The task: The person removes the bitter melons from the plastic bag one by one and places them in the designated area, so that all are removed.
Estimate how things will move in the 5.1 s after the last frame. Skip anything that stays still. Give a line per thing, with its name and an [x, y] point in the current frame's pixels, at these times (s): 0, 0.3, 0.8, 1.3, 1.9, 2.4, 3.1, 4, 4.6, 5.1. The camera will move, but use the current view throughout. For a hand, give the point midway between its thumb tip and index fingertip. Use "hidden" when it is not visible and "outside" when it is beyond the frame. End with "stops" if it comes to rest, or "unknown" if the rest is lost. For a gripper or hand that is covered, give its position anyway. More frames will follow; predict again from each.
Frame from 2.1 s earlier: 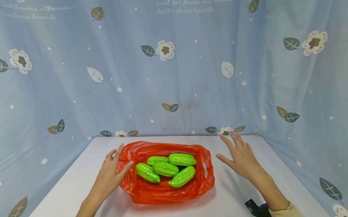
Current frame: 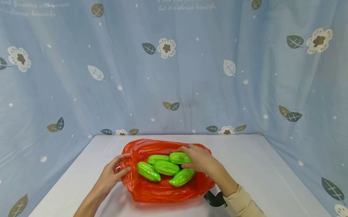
green bitter melon: [180, 158] [180, 158] [179, 158] [178, 158] [178, 158] [178, 158] [181, 156] [193, 153] [206, 149] [212, 147]
right hand: [179, 161] [178, 160] [178, 161] [177, 160] [177, 161] [176, 160] [181, 159] [192, 155] [204, 147] [210, 144]

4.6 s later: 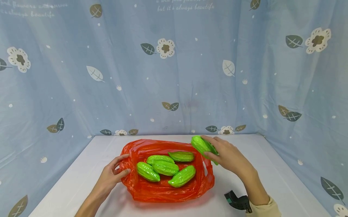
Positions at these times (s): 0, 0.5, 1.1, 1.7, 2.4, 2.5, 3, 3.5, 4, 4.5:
green bitter melon: [204, 149] [210, 147] [214, 148] [216, 147] [216, 148] stops
right hand: [203, 147] [209, 144] [213, 143] [216, 143] stops

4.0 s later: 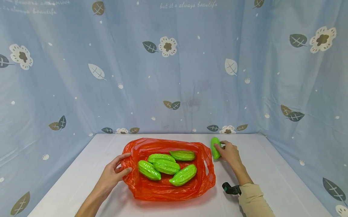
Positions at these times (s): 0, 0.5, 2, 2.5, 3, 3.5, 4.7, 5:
right hand: [218, 145] [218, 145] [208, 141] [202, 147] [196, 154] [193, 159] [185, 175] [183, 177]

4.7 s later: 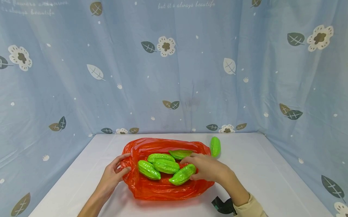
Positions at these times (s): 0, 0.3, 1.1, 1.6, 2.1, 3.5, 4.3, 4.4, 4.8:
green bitter melon: [183, 175] [183, 175] [181, 176] [181, 176] [181, 176] [188, 163] [197, 156] [198, 154] [203, 151]
right hand: [185, 174] [183, 177] [181, 180] [181, 180] [181, 179] [187, 167] [196, 159] [197, 158] [201, 154]

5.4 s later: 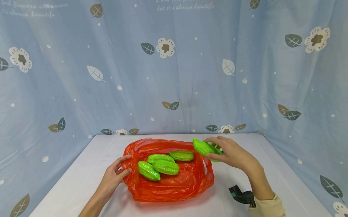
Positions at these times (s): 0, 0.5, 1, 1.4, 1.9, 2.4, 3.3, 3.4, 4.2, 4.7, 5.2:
green bitter melon: [208, 150] [209, 147] [212, 141] [212, 142] [214, 141] [220, 140] [224, 142] [225, 143] [225, 146] stops
right hand: [205, 152] [207, 152] [210, 150] [212, 148] [216, 142] [221, 139] [227, 142] stops

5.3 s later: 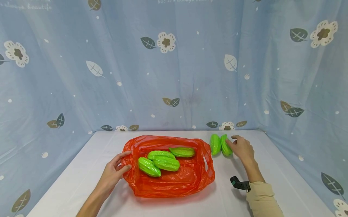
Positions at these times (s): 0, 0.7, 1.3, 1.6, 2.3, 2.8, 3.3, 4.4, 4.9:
right hand: [230, 140] [224, 133] [217, 134] [213, 136] [199, 143] [187, 150] [179, 158] [167, 163] [163, 164]

